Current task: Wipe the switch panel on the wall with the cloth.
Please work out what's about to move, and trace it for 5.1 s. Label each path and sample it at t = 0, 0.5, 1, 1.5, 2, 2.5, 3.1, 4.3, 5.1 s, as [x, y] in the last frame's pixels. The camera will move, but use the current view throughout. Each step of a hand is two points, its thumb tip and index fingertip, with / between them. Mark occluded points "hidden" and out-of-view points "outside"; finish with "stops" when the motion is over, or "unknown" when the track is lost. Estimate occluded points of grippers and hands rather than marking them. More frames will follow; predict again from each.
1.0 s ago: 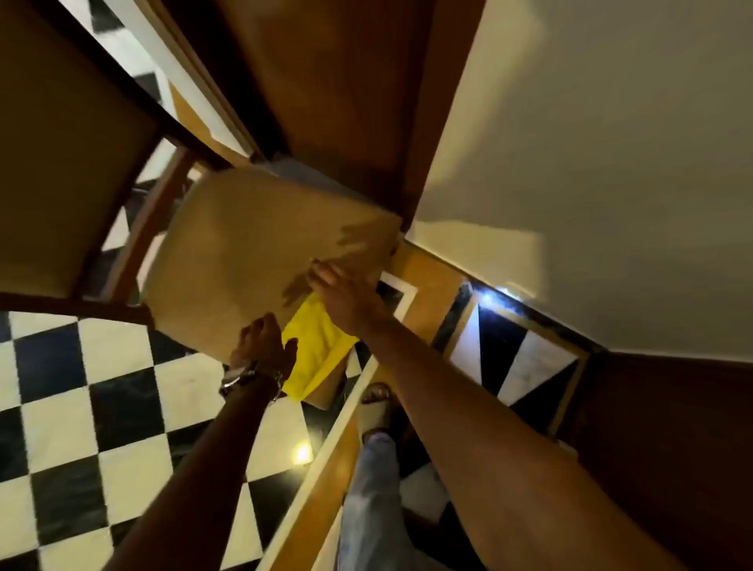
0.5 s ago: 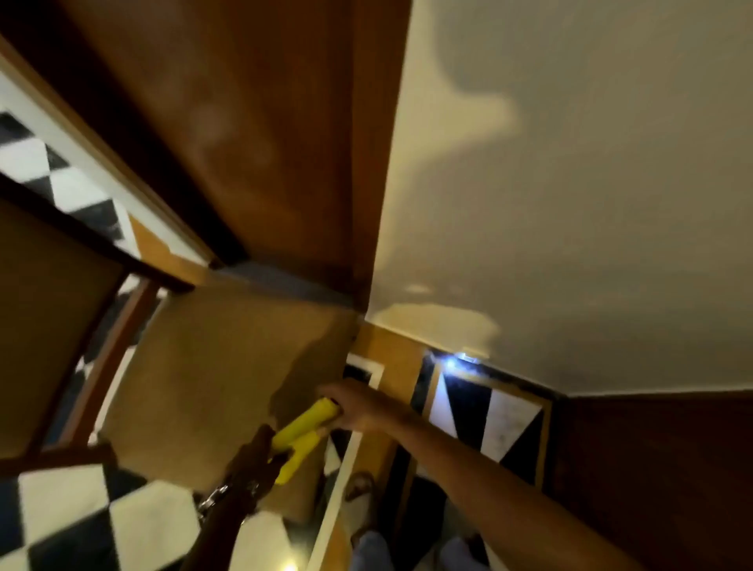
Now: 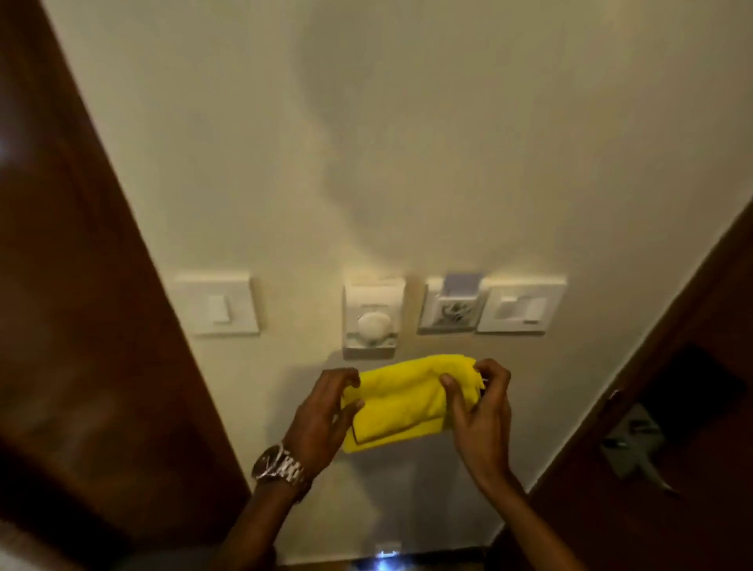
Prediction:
yellow cloth: [408, 400] [423, 331] [425, 334] [441, 335] [461, 339] [455, 343] [448, 342] [435, 346] [449, 339]
left hand: [359, 396]/[358, 383] [430, 303]/[409, 270] [486, 48]/outside [484, 43]/outside stops
right hand: [452, 377]/[475, 363] [441, 328]/[455, 308] [419, 332]/[453, 323] [432, 335]/[470, 306] [444, 350]/[469, 313] [439, 348]/[467, 311] [431, 347]/[457, 311] [412, 356]/[425, 323] [426, 344]/[452, 309]

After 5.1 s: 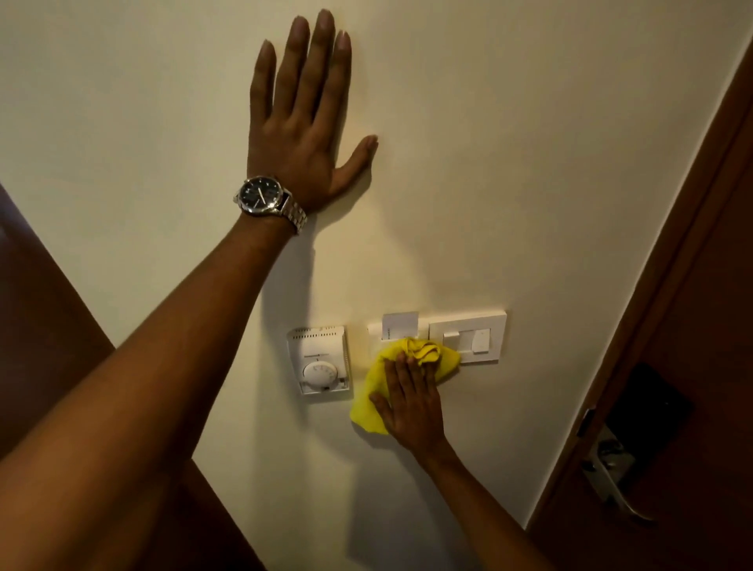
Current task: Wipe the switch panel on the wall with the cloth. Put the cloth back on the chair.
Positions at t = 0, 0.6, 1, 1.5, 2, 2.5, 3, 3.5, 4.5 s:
yellow cloth: [397, 379] [404, 379] [400, 380] [401, 381] [392, 377] [388, 373] [404, 351] [361, 441] outside
left hand: [367, 120]/[322, 32] [370, 119]/[323, 35] [367, 119]/[322, 31] [367, 120]/[322, 33] [368, 120]/[323, 33] [367, 122]/[324, 29] [371, 122]/[326, 46] [318, 340]/[309, 318] outside
right hand: [377, 385]/[396, 349] [385, 388]/[413, 352] [379, 389]/[405, 352] [377, 390]/[404, 354] [373, 378]/[405, 347] [365, 375]/[402, 351] [383, 354]/[414, 330] [377, 418]/[403, 401] outside

